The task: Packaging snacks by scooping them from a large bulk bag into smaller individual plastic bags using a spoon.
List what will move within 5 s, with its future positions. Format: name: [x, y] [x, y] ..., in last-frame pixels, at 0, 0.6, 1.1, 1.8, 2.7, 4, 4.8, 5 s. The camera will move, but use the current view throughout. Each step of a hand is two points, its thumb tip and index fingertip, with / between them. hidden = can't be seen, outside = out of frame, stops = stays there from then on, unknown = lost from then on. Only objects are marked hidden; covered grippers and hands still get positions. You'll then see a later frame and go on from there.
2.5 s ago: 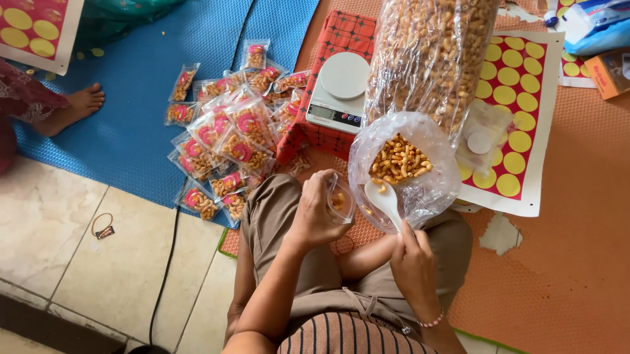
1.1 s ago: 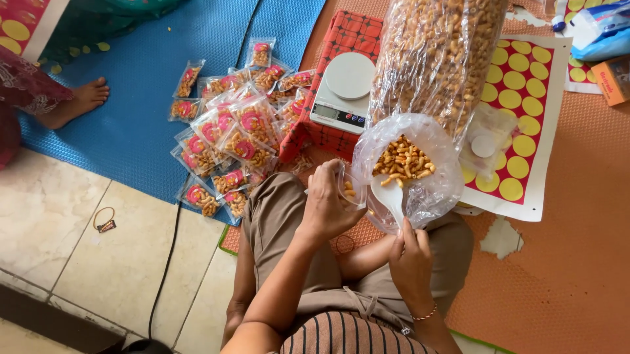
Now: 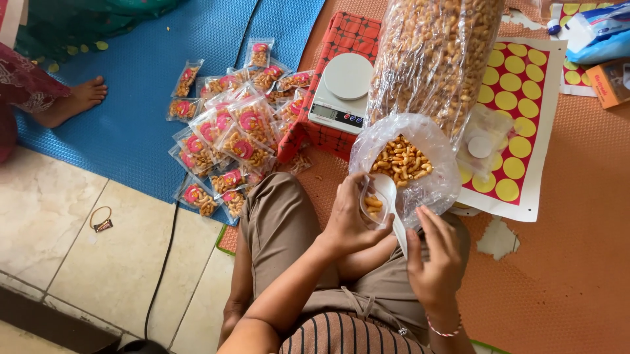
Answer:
white plastic spoon: [390, 206] [383, 192] stops
small clear pouch with pink label: [373, 204] [387, 228] [390, 233] [393, 234] [399, 241] [397, 241] [397, 243] [396, 247]
left hand: [389, 217]/[367, 174] [391, 254]/[395, 195] [401, 251]/[397, 234] [400, 251]/[404, 221] [408, 257]/[416, 237] [404, 236]/[407, 234] [402, 239]/[406, 233] [399, 246]/[406, 237]
right hand: [408, 230]/[419, 211] [404, 245]/[397, 231] [398, 244]/[391, 228] [405, 248]/[407, 230] [413, 246]/[409, 246] [409, 240]/[416, 235] [410, 250]/[416, 241] [416, 251]/[421, 243]

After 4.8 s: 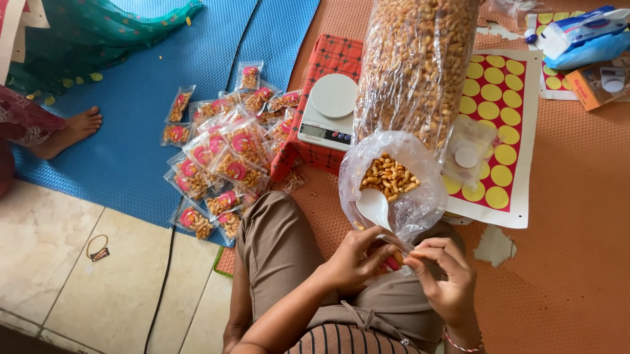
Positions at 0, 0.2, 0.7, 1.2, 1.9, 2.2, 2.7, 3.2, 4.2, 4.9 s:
small clear pouch with pink label: [392, 256] [391, 260] [391, 261] [390, 243] [385, 241] [385, 236] [373, 236] [362, 233] [334, 91] [334, 91]
left hand: [396, 252]/[400, 246] [393, 259]/[399, 249] [395, 257]/[400, 250] [393, 229]/[396, 225] [379, 228]/[380, 203] [377, 254]/[371, 239] [375, 262]/[373, 241] [363, 258]/[360, 233] [318, 190]/[316, 185] [318, 142]/[313, 137]
right hand: [405, 262]/[410, 253] [410, 263]/[415, 255] [412, 266]/[417, 259] [410, 231]/[412, 231] [403, 222]/[404, 225] [404, 246]/[403, 199] [367, 249]/[372, 233] [364, 250]/[365, 223] [414, 260]/[408, 252] [412, 284]/[406, 281]

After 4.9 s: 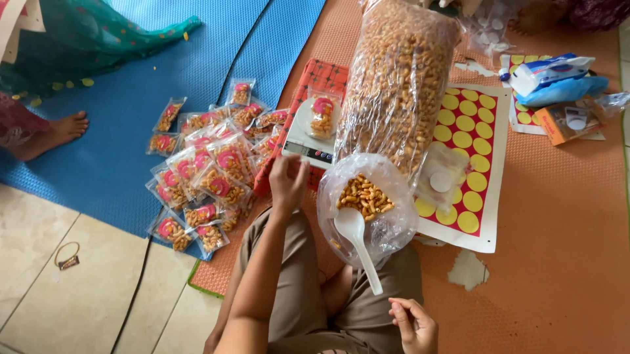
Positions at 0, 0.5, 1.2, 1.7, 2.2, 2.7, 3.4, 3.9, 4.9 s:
small clear pouch with pink label: [321, 116] [321, 116] [181, 190] [143, 233] stops
small clear pouch with pink label: hidden hidden hidden [456, 169] [489, 182] [416, 280] [406, 292] [385, 307] [361, 285]
left hand: [307, 164]/[302, 159] [309, 125]/[308, 124] [219, 182]/[201, 178] [317, 244]/[316, 237] [364, 273]/[361, 253] [412, 301]/[427, 230] [393, 291]/[413, 253] [384, 344]/[372, 278] [379, 301]/[382, 278]
right hand: [394, 308]/[389, 304] [395, 305]/[391, 303] [457, 217]/[482, 205] [434, 198]/[437, 186] [507, 205]/[503, 193] [441, 280]/[433, 250] [408, 295]/[407, 287] [409, 307]/[404, 302] [369, 300]/[371, 286]

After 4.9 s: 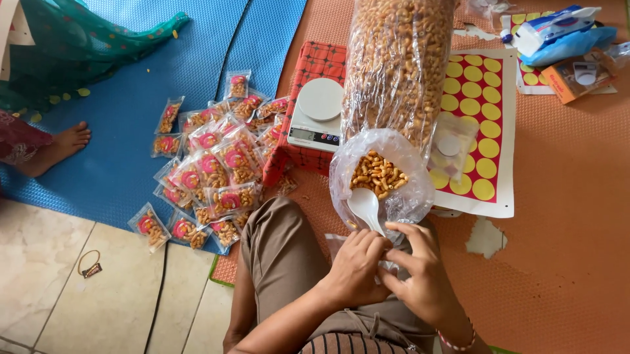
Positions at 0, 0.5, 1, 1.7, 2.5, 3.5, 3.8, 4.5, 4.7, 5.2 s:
white plastic spoon: [367, 210] [364, 202] [364, 212] [386, 77] hidden [387, 166] [387, 166] [389, 210] [387, 217] [385, 217]
small clear pouch with pink label: [369, 259] [327, 233] [313, 218] [314, 218] [328, 222] [313, 223] [311, 226] [339, 229] [334, 232] [342, 228]
large clear bulk bag of snacks: [394, 103] [394, 103] [392, 103] [397, 103] [403, 106] [396, 108] [395, 109] [394, 118] stops
left hand: [388, 272]/[389, 248] [349, 237]/[338, 217] [353, 226]/[344, 202] [367, 234]/[360, 202] [381, 245]/[375, 211] [369, 240]/[352, 208] [365, 238]/[348, 209] [355, 240]/[343, 208] [345, 243]/[339, 218] [360, 239]/[350, 205]
right hand: [378, 272]/[379, 259] [370, 249]/[376, 227] [385, 236]/[379, 203] [373, 137]/[374, 132] [391, 176]/[393, 167] [379, 191]/[393, 166] [384, 191]/[392, 161] [393, 253]/[397, 228] [400, 256]/[401, 232] [404, 252]/[397, 230]

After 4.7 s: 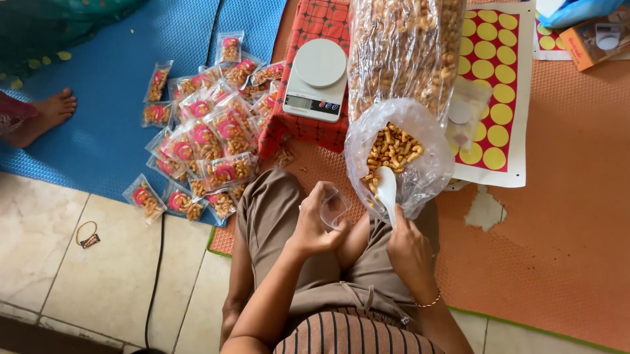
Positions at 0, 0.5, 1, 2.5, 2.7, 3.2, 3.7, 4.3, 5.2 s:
white plastic spoon: [388, 193] [387, 193] [401, 194] [465, 164] [437, 165] [438, 186] [417, 193] [402, 206] [382, 183]
small clear pouch with pink label: [332, 207] [340, 204] [355, 202] [399, 219] [401, 229] [349, 203] [348, 207] [381, 244] [325, 220]
left hand: [343, 219]/[337, 193] [359, 214]/[349, 179] [380, 214]/[358, 188] [381, 233]/[374, 180] [415, 247]/[402, 190] [366, 204]/[350, 178] [361, 221]/[363, 190] [391, 271]/[376, 200] [335, 224]/[332, 196]
right hand: [399, 230]/[400, 205] [403, 226]/[396, 203] [420, 226]/[413, 206] [430, 216]/[423, 207] [409, 219]/[405, 210] [440, 233]/[435, 214] [408, 227]/[413, 222] [386, 252]/[387, 246] [407, 216]/[399, 195]

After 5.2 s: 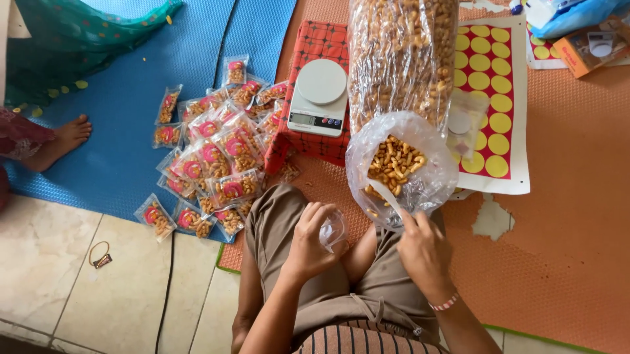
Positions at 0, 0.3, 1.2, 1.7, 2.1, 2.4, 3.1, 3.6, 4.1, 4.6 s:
white plastic spoon: [387, 196] [393, 199] [412, 204] [422, 197] [415, 199] [413, 199] [469, 178] [410, 162] [491, 165] [462, 170]
small clear pouch with pink label: [331, 232] [366, 242] [358, 212] [339, 200] [336, 198] [335, 197] [339, 203] [345, 211] [342, 201] [417, 222]
left hand: [341, 236]/[337, 209] [370, 250]/[374, 225] [372, 221]/[363, 193] [402, 196]/[374, 159] [404, 202]/[375, 150] [399, 193]/[380, 168] [391, 194]/[385, 155] [397, 229]/[390, 158] [395, 212]/[384, 157] [410, 237]/[419, 174]
right hand: [413, 228]/[404, 206] [412, 229]/[409, 217] [439, 243]/[436, 225] [438, 241]/[442, 222] [434, 245]/[436, 224] [440, 243]/[441, 224] [424, 217]/[433, 203] [397, 191]/[393, 181] [431, 181]/[433, 176] [426, 210]/[417, 204]

